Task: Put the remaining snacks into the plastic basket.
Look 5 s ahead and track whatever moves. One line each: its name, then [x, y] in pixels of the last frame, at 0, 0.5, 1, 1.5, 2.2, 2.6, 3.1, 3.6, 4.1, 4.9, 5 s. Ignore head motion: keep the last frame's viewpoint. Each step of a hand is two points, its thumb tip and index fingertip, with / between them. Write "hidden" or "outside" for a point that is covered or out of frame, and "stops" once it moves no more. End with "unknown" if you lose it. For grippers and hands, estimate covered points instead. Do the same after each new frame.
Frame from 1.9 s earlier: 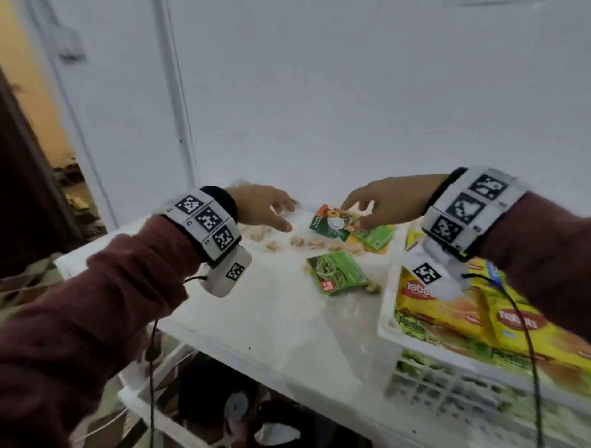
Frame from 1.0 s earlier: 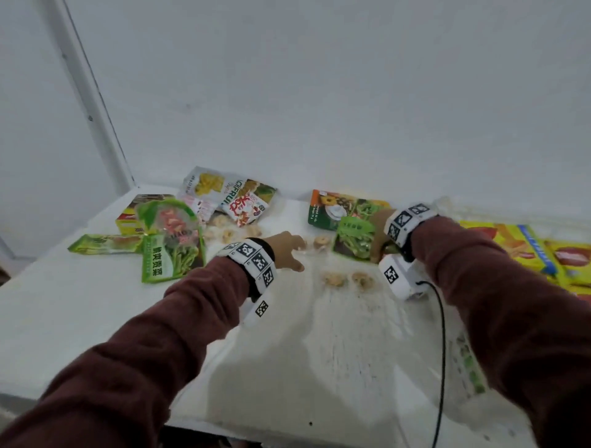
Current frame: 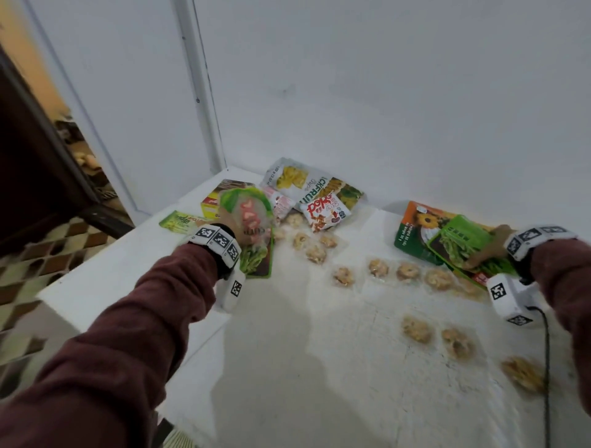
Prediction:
green vegetable snack pouch: [409, 219] [359, 198] [312, 180] [313, 182] [264, 194] [264, 201] [261, 206] [250, 203] [230, 157] hidden hidden
green vegetable snack pouch with barcode: hidden hidden [315, 223] [321, 225] [270, 233] [269, 239] [263, 243] [253, 247] [236, 216] hidden hidden
green and white vegetable snack pouch: [254, 257] [238, 257] [187, 248] [180, 252] [220, 215] [227, 219] [221, 222] [213, 220] [182, 194] outside hidden
clear pouch with green leaf top and red lettering: [248, 213] [263, 209] [222, 208] [224, 218] [241, 170] [253, 180] [248, 178] [233, 173] [198, 132] outside outside
left hand: [254, 242]/[218, 206] [238, 232]/[240, 227] [188, 221]/[192, 222] [188, 222]/[193, 224] [219, 192]/[219, 195] [226, 192]/[224, 194] [222, 197]/[223, 200] [212, 201]/[212, 202] [176, 165]/[178, 170] outside outside

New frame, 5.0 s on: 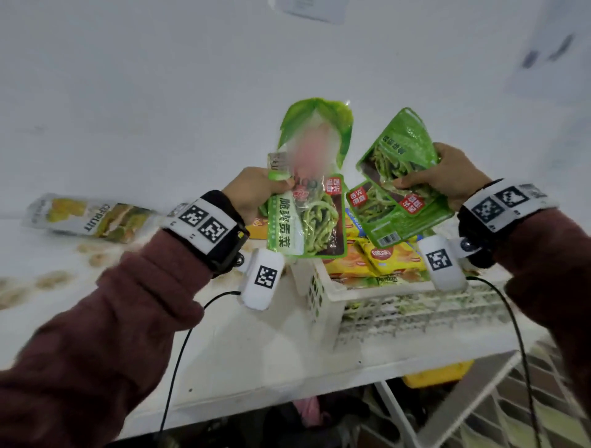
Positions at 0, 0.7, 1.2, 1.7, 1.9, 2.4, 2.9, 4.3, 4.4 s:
green vegetable snack pouch: [399, 157] [394, 226] [397, 237] [403, 245] [387, 243] [402, 193] [430, 193] [459, 199] [459, 207]
green vegetable snack pouch with barcode: [392, 214] [387, 252] [396, 262] [410, 263] [404, 262] [458, 221] [475, 267] [461, 278] [461, 278]
green and white vegetable snack pouch: [307, 218] [340, 230] [371, 265] stops
clear pouch with green leaf top and red lettering: [314, 145] [358, 206] [382, 201] stops
left hand: [294, 184]/[295, 188] [338, 207]/[329, 206] [400, 193]/[391, 185] [405, 256]/[395, 229] [406, 225]/[395, 216] [404, 167]/[389, 176] [424, 167]/[418, 168] [458, 172]/[455, 169] [455, 183]/[453, 179]
right hand: [387, 188]/[399, 163] [385, 223]/[389, 206] [408, 207]/[401, 195] [417, 252]/[435, 249] [408, 257]/[427, 249] [454, 205]/[442, 197] [448, 250]/[445, 252] [472, 214]/[479, 207] [472, 225]/[482, 221]

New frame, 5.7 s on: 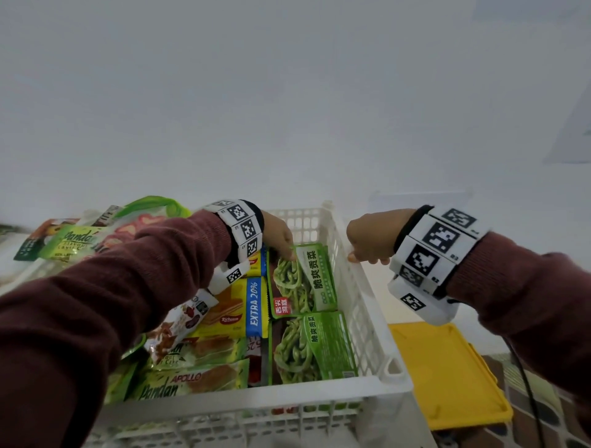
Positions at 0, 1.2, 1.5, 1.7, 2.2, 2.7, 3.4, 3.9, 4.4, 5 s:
green and white vegetable snack pouch: [77, 344] [77, 344] [77, 344] [72, 336] [85, 345] [161, 275] [298, 288] [297, 281] hidden hidden
clear pouch with green leaf top and red lettering: [143, 222] [143, 222] [143, 222] [129, 227] [150, 208] [288, 195] [344, 170] [320, 185] [300, 273] hidden
left hand: [296, 255]/[282, 255] [300, 234]/[304, 209] [144, 212]/[140, 210] [89, 280]/[85, 277] [90, 306]/[143, 284] [185, 233]/[198, 236] [318, 255]/[324, 246] [291, 254]/[294, 253] [146, 229]/[164, 213] [186, 261]/[206, 240]
right hand: [346, 253]/[370, 252] [332, 239]/[343, 231] [173, 215]/[199, 186] [121, 233]/[164, 190] [161, 204]/[175, 191] [297, 185]/[305, 172] [351, 160]/[370, 153] [323, 178]/[320, 159] [287, 248]/[287, 233] [175, 314]/[194, 295]

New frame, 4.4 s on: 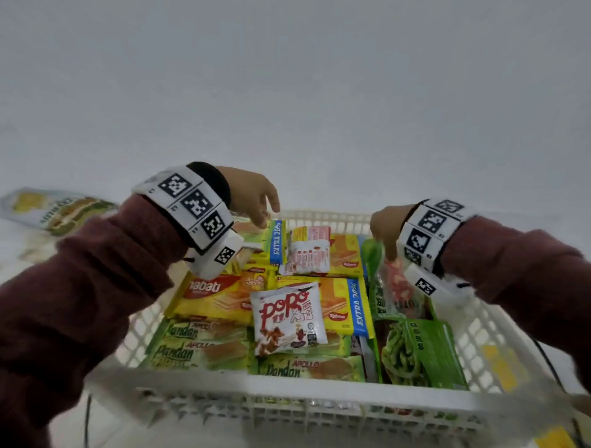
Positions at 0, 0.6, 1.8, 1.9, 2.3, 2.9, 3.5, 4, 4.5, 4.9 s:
clear pouch with green leaf top and red lettering: [395, 280] hidden [387, 268] stops
white and red Popo packet: [289, 318] [286, 320] [421, 361] stops
white and red Popo packet: [308, 250] [307, 248] [356, 237] [374, 260] [428, 296] [409, 316] stops
green Pandan cake packet: [224, 229] [224, 229] [224, 229] [224, 229] [224, 229] [224, 229] [224, 229] [217, 235] [290, 346] [304, 356]
small Kellogg's Coco Pops box: [236, 215] [236, 215] [236, 215] [236, 215] [236, 215] [236, 215] [236, 215] [236, 215] [225, 235] [224, 241]
left hand: [267, 222]/[277, 209] [295, 255]/[309, 237] [352, 208]/[366, 210] [386, 230]/[390, 228] [410, 285]/[426, 279] [405, 301]/[436, 295] [276, 182]/[285, 169] [219, 201]/[221, 200] [224, 235]/[245, 190] [223, 238]/[231, 206]
right hand: [385, 254]/[382, 239] [291, 304]/[299, 287] [433, 275]/[429, 259] [444, 264]/[452, 244] [460, 296]/[470, 268] [458, 299]/[466, 270] [325, 236]/[316, 213] [242, 253]/[231, 219] [314, 359]/[276, 328] [308, 350]/[282, 338]

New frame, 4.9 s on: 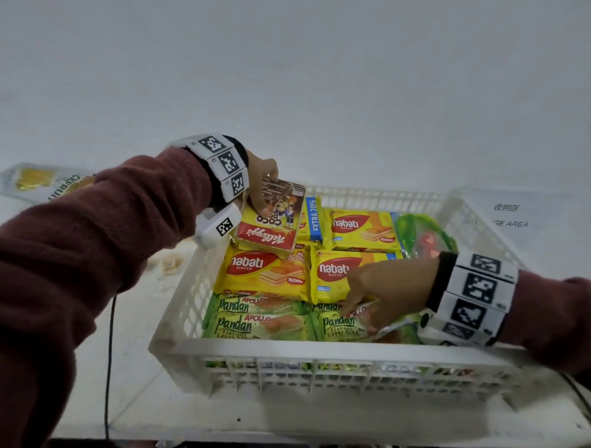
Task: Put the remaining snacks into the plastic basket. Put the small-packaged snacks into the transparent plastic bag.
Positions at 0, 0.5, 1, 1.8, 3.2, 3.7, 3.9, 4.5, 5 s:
small Kellogg's Coco Pops box: [272, 215] [309, 190] [267, 301] [267, 308] hidden hidden hidden hidden hidden
bunch of small clear-wrapped snacks: [22, 244] [22, 244] [22, 244] [22, 244] [22, 244] [1, 248] outside [8, 257] [44, 251]
left hand: [267, 213]/[270, 181] [291, 169]/[284, 182] [211, 225]/[207, 214] [191, 218]/[197, 200] outside outside outside [6, 282]/[44, 225] [55, 273]/[92, 216]
right hand: [364, 320]/[332, 311] [309, 181]/[304, 158] [259, 283]/[248, 264] [231, 214]/[216, 200] outside/[9, 215] outside/[24, 204] outside/[14, 216] [7, 269]/[28, 235] [64, 230]/[87, 216]

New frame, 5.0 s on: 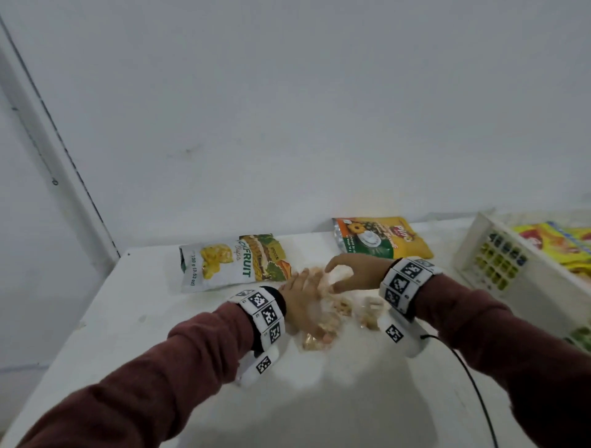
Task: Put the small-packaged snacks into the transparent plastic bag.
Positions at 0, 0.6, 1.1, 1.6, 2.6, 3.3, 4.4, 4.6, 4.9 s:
jackfruit chips bag: [235, 262] [235, 262] [235, 262] [235, 262] [235, 262] [241, 264] [220, 268] [219, 273] [224, 277]
bunch of small clear-wrapped snacks: [334, 316] [359, 312] [376, 313] [390, 317] [306, 371] stops
left hand: [323, 338]/[318, 269] [345, 332]/[334, 278] [304, 345]/[299, 290] [333, 336]/[327, 308] [306, 306]/[289, 242] [196, 292]/[203, 252] [189, 314]/[204, 240] [188, 320]/[206, 243] [190, 321]/[212, 243]
right hand: [329, 289]/[325, 270] [354, 307]/[356, 279] [439, 322]/[422, 273] [403, 328]/[412, 281] [369, 267]/[370, 239] [269, 264]/[280, 262] [258, 277]/[213, 255] [245, 274]/[205, 266] [239, 281]/[222, 267]

